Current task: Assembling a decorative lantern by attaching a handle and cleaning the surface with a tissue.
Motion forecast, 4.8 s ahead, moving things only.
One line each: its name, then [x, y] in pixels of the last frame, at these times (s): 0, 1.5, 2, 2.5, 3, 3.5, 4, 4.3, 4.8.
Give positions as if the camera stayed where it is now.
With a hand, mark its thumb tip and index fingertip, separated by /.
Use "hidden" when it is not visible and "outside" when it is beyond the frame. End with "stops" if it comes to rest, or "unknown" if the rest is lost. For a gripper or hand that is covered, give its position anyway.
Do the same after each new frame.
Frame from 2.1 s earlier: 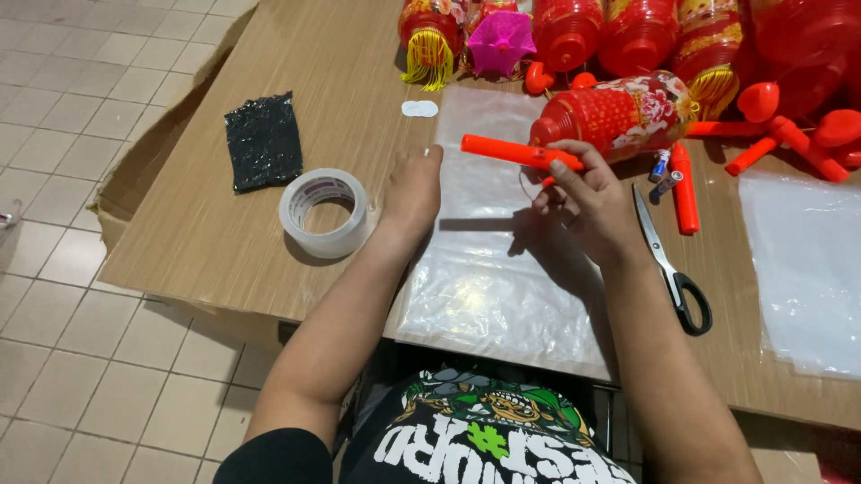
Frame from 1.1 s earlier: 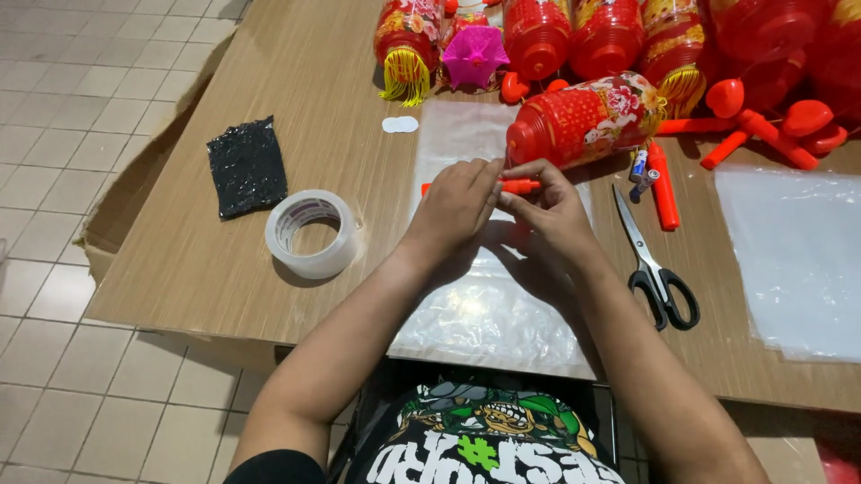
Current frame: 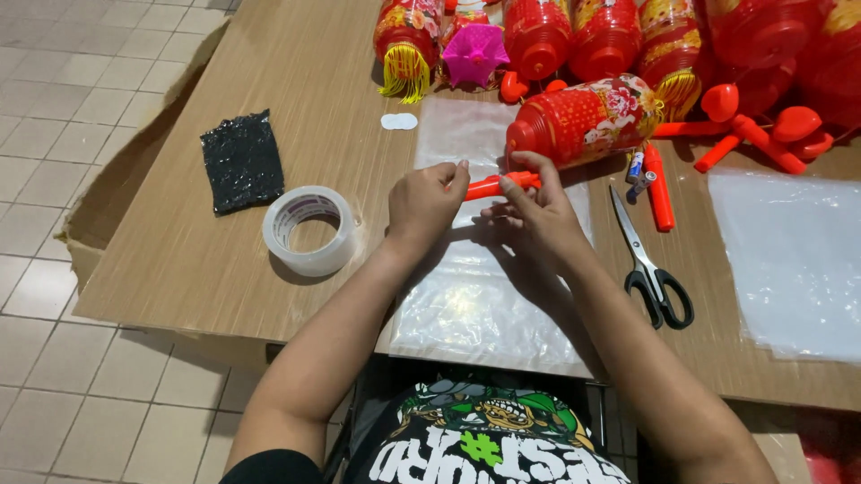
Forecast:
red lantern handle stick with heart charm: [487, 187] [486, 174] [500, 194] [500, 189] [508, 183] [490, 165] [495, 170] [492, 179] [506, 193]
crumpled white tissue: hidden [509, 178] [493, 169] [489, 169] [496, 175] [499, 179] [456, 154] [503, 189] [490, 190]
left hand: [468, 166]/[456, 195] [500, 203]/[510, 161] [488, 180]/[480, 174] [480, 184]/[484, 163] [492, 187]/[491, 168] [489, 200]/[498, 177] [452, 166]/[451, 149] [497, 203]/[503, 185] [496, 193]/[487, 185]
right hand: [503, 181]/[516, 153] [501, 199]/[492, 185] [500, 212]/[497, 183] [506, 206]/[516, 181] [519, 189]/[524, 174] [518, 193]/[517, 179] [515, 208]/[513, 186] [516, 208]/[523, 179] [521, 207]/[518, 180]

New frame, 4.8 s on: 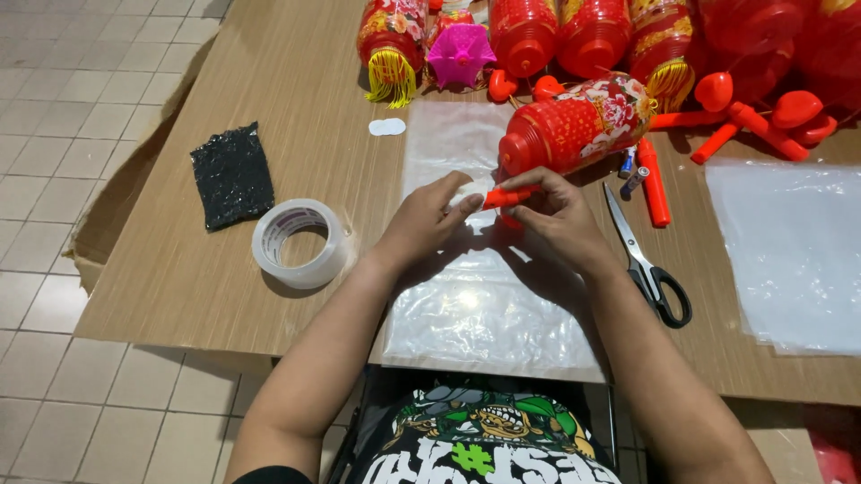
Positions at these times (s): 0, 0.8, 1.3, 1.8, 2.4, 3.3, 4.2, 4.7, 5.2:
red lantern handle stick with heart charm: [492, 199] [507, 200] [493, 221] [486, 208] [490, 223] [462, 204] [469, 209] [464, 208] [467, 202]
crumpled white tissue: [475, 196] [485, 191] [467, 194] [441, 178] [468, 168] [436, 158] [433, 160] stops
left hand: [481, 199]/[473, 191] [486, 195]/[482, 186] [487, 192]/[477, 200] [454, 170]/[450, 190] [455, 163]/[490, 163] [403, 159]/[460, 155] [433, 156]/[453, 160] stops
right hand: [507, 212]/[503, 185] [523, 182]/[511, 177] [476, 218]/[471, 210] [472, 215]/[482, 202] [493, 198]/[467, 218] [480, 207]/[458, 224] [472, 220]/[468, 215] [469, 224]/[464, 212] [479, 215]/[472, 203]

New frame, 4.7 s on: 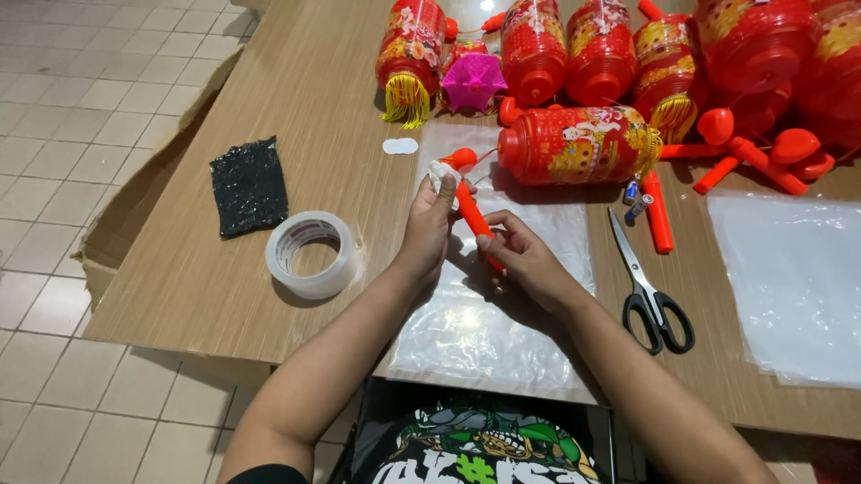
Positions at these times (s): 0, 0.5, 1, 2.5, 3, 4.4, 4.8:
red lantern handle stick with heart charm: [478, 225] [480, 219] [490, 229] [528, 299] [528, 299] [534, 310] [542, 309]
crumpled white tissue: [443, 175] [442, 174] [459, 182] [474, 193] [502, 222] [507, 230] [497, 223]
left hand: [447, 172]/[461, 178] [448, 171]/[461, 174] [472, 184]/[485, 187] [482, 198]/[487, 183] [511, 230]/[519, 200] [508, 238]/[515, 225] [506, 225]/[502, 213]
right hand: [480, 240]/[475, 229] [489, 233]/[483, 220] [491, 222]/[471, 218] [490, 223]/[481, 232] [491, 241]/[490, 203] [493, 233]/[494, 201] [509, 216]/[509, 193]

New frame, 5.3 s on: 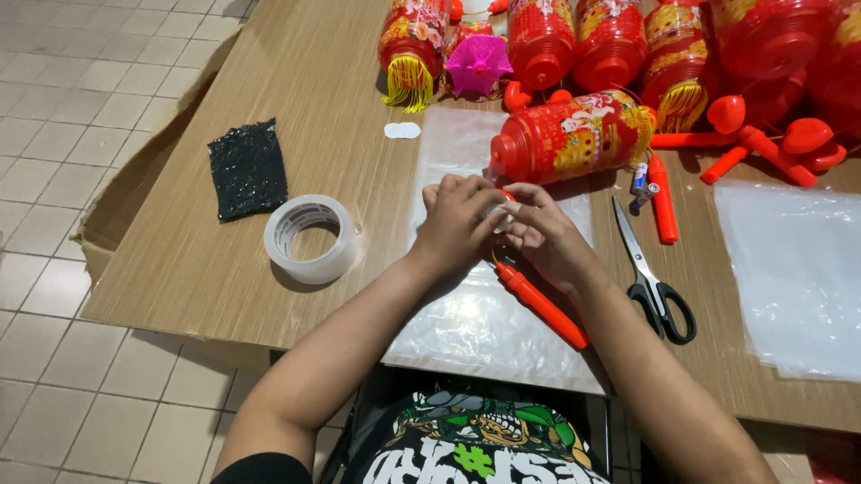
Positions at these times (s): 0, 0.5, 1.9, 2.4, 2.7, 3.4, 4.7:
red patterned lantern with yellow tassel: [573, 137] [573, 137] [573, 137] [573, 137] [543, 153] [482, 136] [497, 182]
red lantern handle stick with heart charm: [542, 305] [542, 309] [553, 313] [564, 335] [572, 345] [586, 392] [586, 392]
crumpled white tissue: [503, 215] [491, 203] [505, 219] [495, 201] [474, 184] [435, 154] [510, 211]
left hand: [506, 215]/[506, 203] [495, 202]/[493, 191] [511, 218]/[507, 206] [499, 203]/[500, 194] [480, 181]/[474, 176] [432, 155]/[440, 139] [506, 219]/[514, 203]
right hand: [510, 208]/[507, 187] [508, 207]/[503, 189] [530, 193]/[523, 191] [526, 189]/[509, 205] [492, 231]/[494, 223] [516, 193]/[531, 169] [515, 222]/[537, 153]

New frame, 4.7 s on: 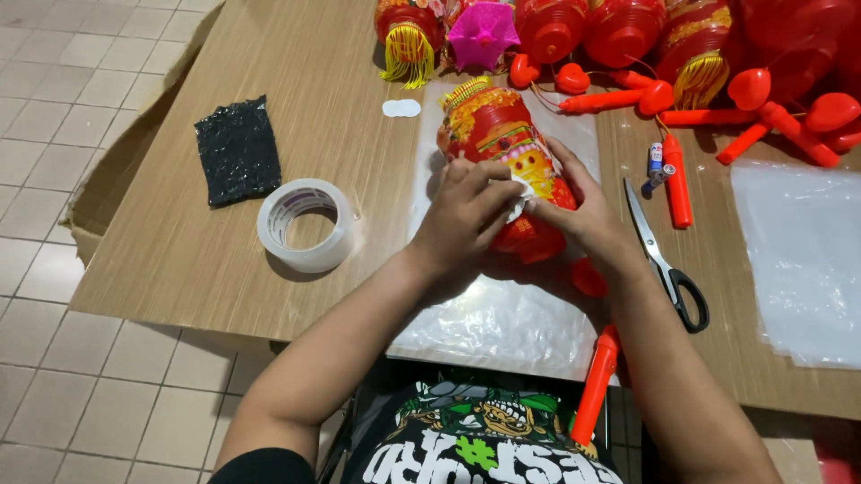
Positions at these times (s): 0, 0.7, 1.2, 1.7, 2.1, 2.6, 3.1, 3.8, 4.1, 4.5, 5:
red patterned lantern with yellow tassel: [507, 168] [490, 184] [488, 183] [474, 195] [471, 181] [471, 171] [478, 189] [485, 179] [479, 180] [483, 178] [478, 187]
crumpled white tissue: [519, 198] [514, 204] [463, 152] [430, 135] [507, 185] [507, 188] [449, 147] [456, 147] [501, 179] [476, 164] [432, 135]
left hand: [515, 207]/[523, 189] [514, 202]/[518, 192] [460, 148]/[460, 142] [428, 132]/[425, 128] [509, 178]/[506, 172] [505, 182]/[502, 178] [445, 145]/[444, 139] [453, 144]/[450, 137] [500, 174]/[497, 165] [470, 162]/[468, 155] [428, 132]/[426, 127]
right hand: [525, 210]/[548, 134] [506, 261]/[530, 154] [498, 268]/[519, 164] [493, 274]/[509, 171] [496, 264]/[519, 171] [496, 253]/[523, 164] [494, 268]/[514, 170] [498, 263]/[523, 165] [500, 261]/[523, 164] [501, 257]/[526, 166] [502, 261]/[517, 170]

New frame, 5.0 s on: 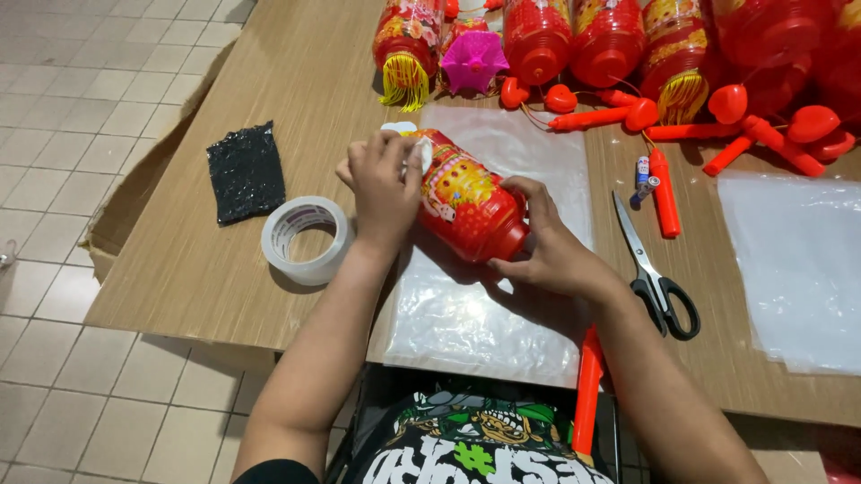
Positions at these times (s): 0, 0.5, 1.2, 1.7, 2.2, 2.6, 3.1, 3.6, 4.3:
crumpled white tissue: [422, 153] [426, 155] [430, 156] [472, 180] [493, 198] [423, 152] [451, 173] [509, 218] [509, 213]
left hand: [418, 151]/[417, 146] [423, 149]/[419, 146] [425, 153]/[424, 148] [464, 174]/[463, 170] [487, 193]/[489, 187] [420, 148]/[416, 148] [451, 161]/[447, 165] [508, 210]/[509, 206] [506, 206]/[507, 202]

